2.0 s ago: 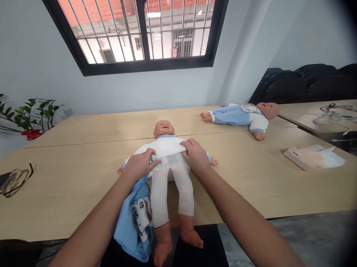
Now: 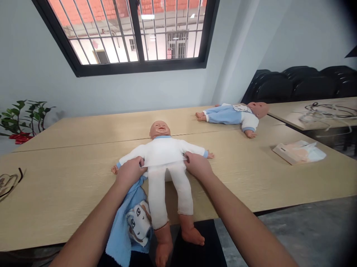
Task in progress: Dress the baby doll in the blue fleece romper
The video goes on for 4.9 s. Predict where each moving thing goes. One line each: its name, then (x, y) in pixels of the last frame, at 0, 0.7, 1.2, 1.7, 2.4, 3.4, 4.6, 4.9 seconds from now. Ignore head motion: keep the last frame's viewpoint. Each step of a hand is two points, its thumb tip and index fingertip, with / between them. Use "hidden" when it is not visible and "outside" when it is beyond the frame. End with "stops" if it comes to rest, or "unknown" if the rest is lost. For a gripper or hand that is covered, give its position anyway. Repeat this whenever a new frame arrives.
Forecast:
blue fleece romper: (129, 224) (129, 224) (114, 229) outside (191, 221) (173, 189) (172, 186) (170, 189)
left hand: (145, 167)/(142, 167) (143, 163)/(144, 161) (120, 168)/(119, 170) outside unknown
right hand: (186, 160)/(186, 160) (187, 161)/(184, 159) (184, 168)/(178, 165) (152, 254)/(151, 240) (221, 99)/(218, 98) (175, 144)/(174, 138) (186, 143)/(185, 130) (162, 165)/(158, 155)

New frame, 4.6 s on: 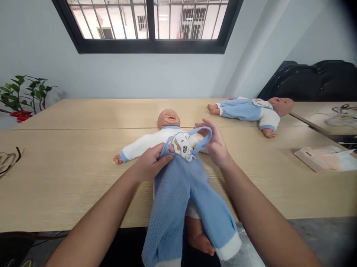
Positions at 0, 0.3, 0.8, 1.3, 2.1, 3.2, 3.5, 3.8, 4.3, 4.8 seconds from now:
blue fleece romper: (183, 185) (181, 189) (185, 189) (191, 190) (189, 183) (187, 182) (195, 184) (195, 185) (192, 186) (193, 182)
left hand: (173, 155)/(172, 155) (176, 159)/(177, 158) (176, 154)/(175, 157) (181, 180)/(175, 171) (173, 154)/(176, 148) (163, 170)/(172, 164) (182, 187)/(182, 171) (176, 164)/(180, 157) (171, 183)/(171, 167) (171, 173)/(174, 161)
right hand: (203, 137)/(201, 122) (174, 160)/(169, 149) (176, 162)/(178, 154) (192, 156)/(183, 150) (183, 159)/(178, 146) (178, 164)/(179, 159) (185, 164)/(180, 158) (187, 181)/(171, 167) (180, 180)/(170, 165) (178, 171)/(169, 160)

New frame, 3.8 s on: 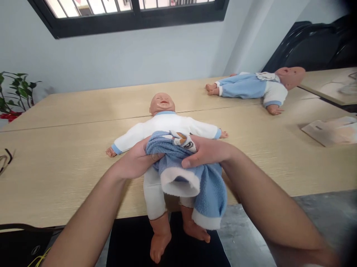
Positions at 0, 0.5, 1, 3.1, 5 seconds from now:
baby doll in white top: (166, 135) (166, 135) (166, 135) (160, 123) (154, 125)
blue fleece romper: (191, 172) (188, 173) (190, 168) (189, 192) (174, 198)
left hand: (168, 152)/(174, 143) (166, 172)/(166, 155) (165, 161)/(169, 149) (190, 211)/(196, 210) (141, 191)/(139, 180)
right hand: (181, 168)/(164, 155) (173, 168)/(162, 153) (173, 158)/(163, 148) (142, 136)/(149, 142) (140, 167)/(144, 164)

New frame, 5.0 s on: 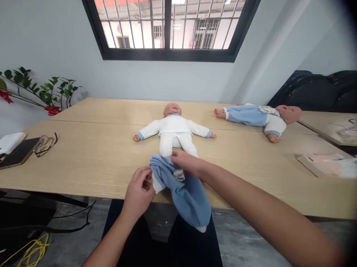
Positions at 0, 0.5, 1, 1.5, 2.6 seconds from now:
blue fleece romper: (181, 189) (166, 187) (166, 186) (169, 187) (164, 185)
left hand: (155, 180)/(156, 171) (145, 180)/(144, 173) (148, 179)/(145, 175) (147, 178)/(148, 170) (145, 178)/(147, 184)
right hand: (160, 159)/(161, 160) (154, 163)/(155, 160) (159, 159)/(161, 153) (160, 158)/(163, 153) (160, 155)/(162, 153)

